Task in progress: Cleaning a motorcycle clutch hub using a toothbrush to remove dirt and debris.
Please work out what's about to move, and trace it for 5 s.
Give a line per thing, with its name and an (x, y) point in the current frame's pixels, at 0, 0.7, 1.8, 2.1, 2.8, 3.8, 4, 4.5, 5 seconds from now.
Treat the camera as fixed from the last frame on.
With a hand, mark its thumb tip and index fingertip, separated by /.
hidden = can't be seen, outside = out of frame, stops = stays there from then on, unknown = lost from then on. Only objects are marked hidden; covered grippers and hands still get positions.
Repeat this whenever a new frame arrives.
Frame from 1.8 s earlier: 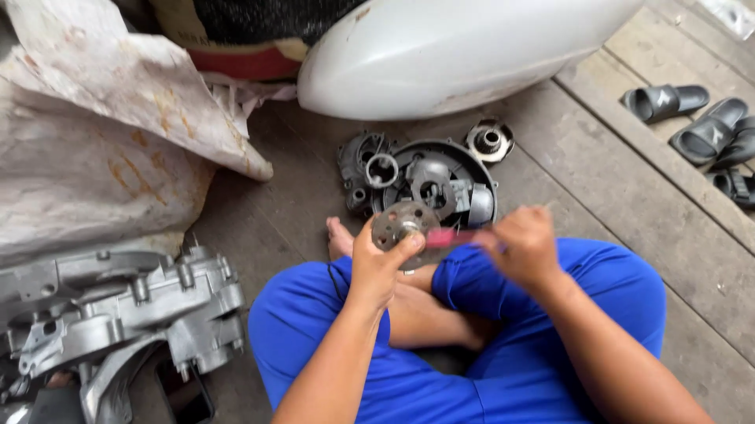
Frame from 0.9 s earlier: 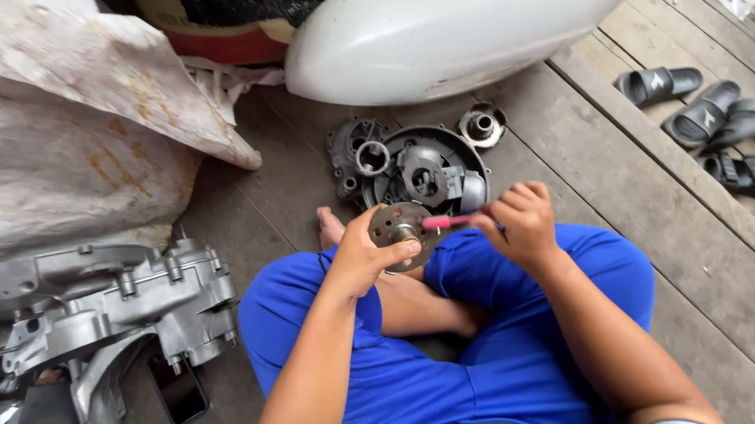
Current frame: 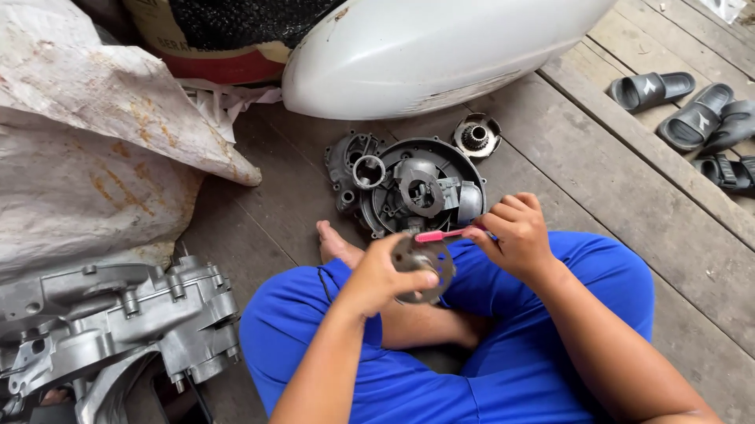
round perforated metal clutch hub: (422, 269) (408, 251) (424, 252) (431, 252) (384, 232) (451, 239) (444, 266) (418, 254) (385, 303)
pink toothbrush: (457, 232) (454, 231) (453, 225) (456, 220) (448, 214) (592, 185) (614, 192) outside (491, 308)
left hand: (437, 278)/(421, 251) (436, 262)/(416, 238) (440, 261)/(420, 233) (451, 264)/(432, 233) (403, 247)/(380, 226) (459, 244)/(445, 214) (447, 266)/(440, 239) (398, 279)/(399, 223) (383, 323)/(360, 271)
right hand: (464, 233)/(480, 231) (461, 229)/(478, 230) (459, 224)/(478, 228) (463, 220)/(479, 225) (457, 213)/(486, 220) (608, 180)/(560, 219) (628, 196)/(574, 221) outside (493, 330)/(485, 322)

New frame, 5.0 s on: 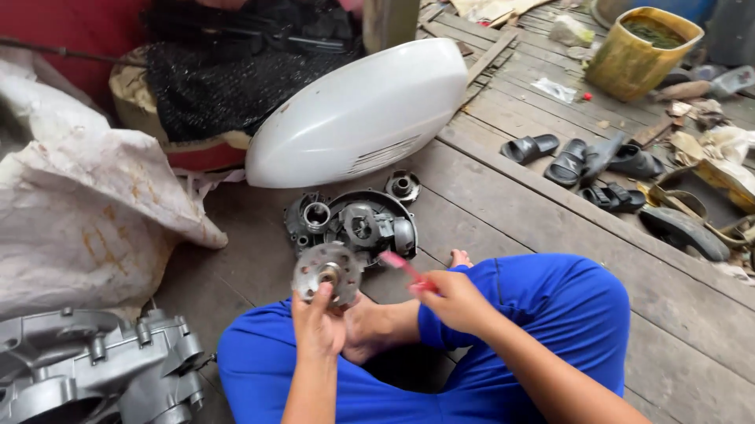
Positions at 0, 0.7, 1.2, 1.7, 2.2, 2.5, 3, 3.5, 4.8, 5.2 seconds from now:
round perforated metal clutch hub: (327, 276) (276, 244) (326, 227) (346, 240) (344, 239) (346, 238) (346, 244) (352, 249) (340, 245) (341, 239)
pink toothbrush: (412, 273) (345, 236) (360, 219) (373, 230) (378, 226) (373, 227) (371, 234) (369, 231) (380, 238) (381, 236)
left hand: (324, 284)/(307, 258) (281, 262)/(268, 242) (334, 228)/(322, 218) (356, 240)/(345, 233) (354, 241)/(345, 229) (352, 241)/(347, 230) (356, 242)/(346, 232) (362, 248)/(356, 238) (353, 243)/(348, 231) (349, 239)/(343, 229)
right hand: (415, 288)/(411, 288) (344, 262)/(345, 259) (367, 224)/(366, 221) (379, 230)/(379, 230) (387, 230)/(387, 228) (383, 230)/(384, 229) (382, 233)/(385, 233) (384, 230)/(387, 232) (389, 238)/(391, 239) (391, 235)/(393, 238)

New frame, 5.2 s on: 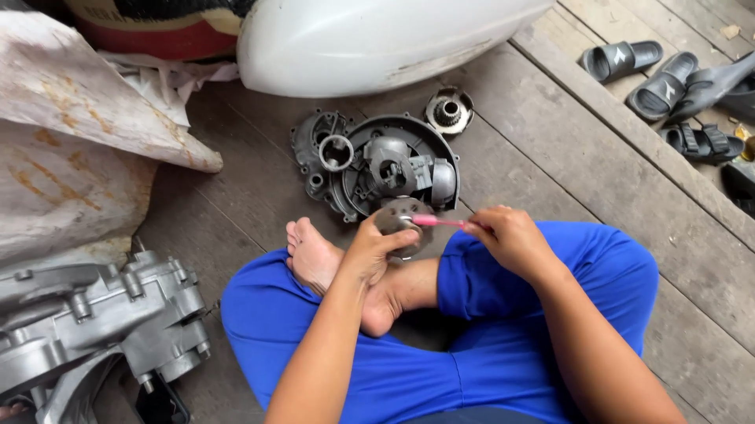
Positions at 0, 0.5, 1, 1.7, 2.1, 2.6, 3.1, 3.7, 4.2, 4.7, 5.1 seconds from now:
round perforated metal clutch hub: (405, 228) (391, 215) (397, 226) (387, 218) (403, 232) (402, 225) (389, 220) (396, 219) (379, 218) (379, 213) (391, 214)
pink toothbrush: (453, 223) (449, 220) (445, 213) (443, 230) (441, 211) (442, 212) (443, 222) (441, 214) (437, 225) (436, 220) (436, 214)
left hand: (419, 235)/(406, 210) (406, 225)/(395, 208) (410, 228)/(395, 211) (398, 220)/(385, 213) (415, 233)/(398, 219) (410, 225)/(396, 212) (400, 224)/(384, 212) (404, 221)/(385, 204) (395, 224)/(379, 211) (398, 218)/(379, 206) (401, 215)/(380, 201)
right hand: (468, 226)/(469, 228) (463, 226)/(465, 229) (460, 221)/(461, 225) (456, 232)/(456, 237) (457, 222)/(458, 226) (456, 226)/(459, 227) (454, 229)/(457, 231) (453, 226)/(455, 227) (449, 229)/(451, 233) stops

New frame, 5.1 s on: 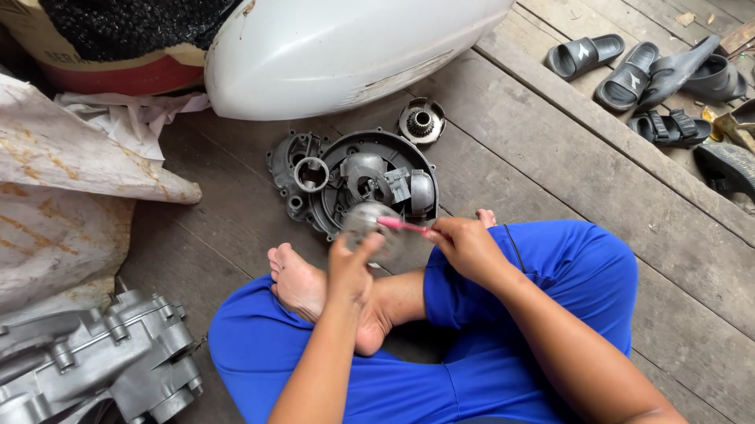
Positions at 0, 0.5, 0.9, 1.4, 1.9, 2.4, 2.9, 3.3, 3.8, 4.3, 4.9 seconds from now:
round perforated metal clutch hub: (373, 232) (350, 226) (384, 237) (361, 231) (372, 234) (386, 245) (358, 225) (389, 249) (375, 234) (360, 225) (358, 226)
left hand: (382, 233)/(361, 220) (369, 229)/(353, 222) (388, 239)/(371, 228) (373, 234)/(358, 231) (383, 235)/(363, 224) (393, 236)/(373, 222) (372, 226)/(356, 220) (397, 238)/(380, 228) (380, 230)/(365, 222) (372, 224)/(358, 218) (375, 227)/(358, 219)

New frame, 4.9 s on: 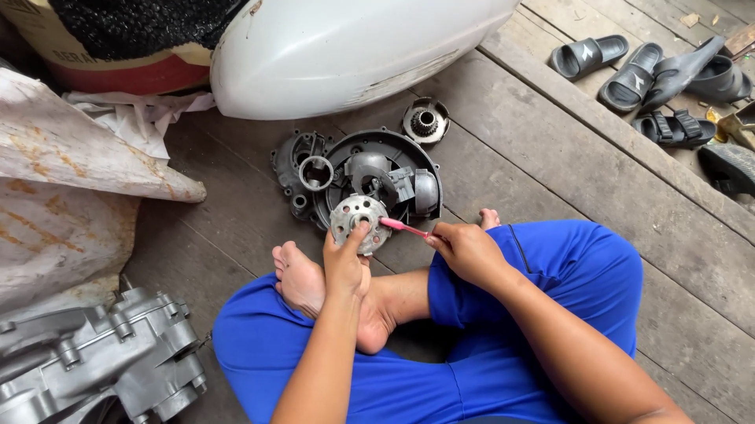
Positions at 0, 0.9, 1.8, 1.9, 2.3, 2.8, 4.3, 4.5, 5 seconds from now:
round perforated metal clutch hub: (360, 224) (393, 244) (374, 232) (389, 245) (377, 233) (390, 242) (388, 238) (369, 228) (389, 240)
left hand: (377, 224)/(360, 217) (405, 244)/(388, 228) (384, 229)/(367, 219) (398, 240)/(382, 225) (393, 237)/(377, 222) (401, 240)/(383, 222) (397, 243)/(380, 223) (379, 231)/(363, 218) (403, 247)/(384, 223)

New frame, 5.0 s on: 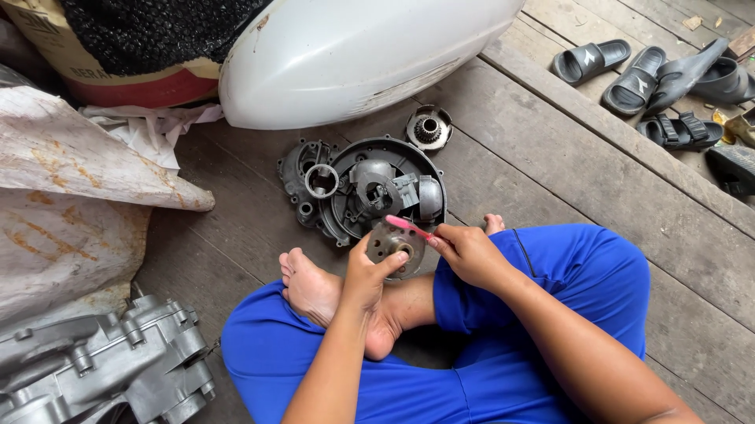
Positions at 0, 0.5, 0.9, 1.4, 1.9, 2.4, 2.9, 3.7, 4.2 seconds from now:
round perforated metal clutch hub: (395, 247) (386, 238) (376, 235) (371, 234) (391, 246) (390, 243) (375, 238) (377, 238) (392, 249)
left hand: (409, 254)/(389, 230) (403, 246)/(384, 228) (390, 239)/(370, 223) (385, 236)/(365, 223) (406, 251)/(386, 230) (403, 249)/(385, 227) (388, 241)/(370, 225) (389, 242)/(371, 228) (406, 256)/(387, 230)

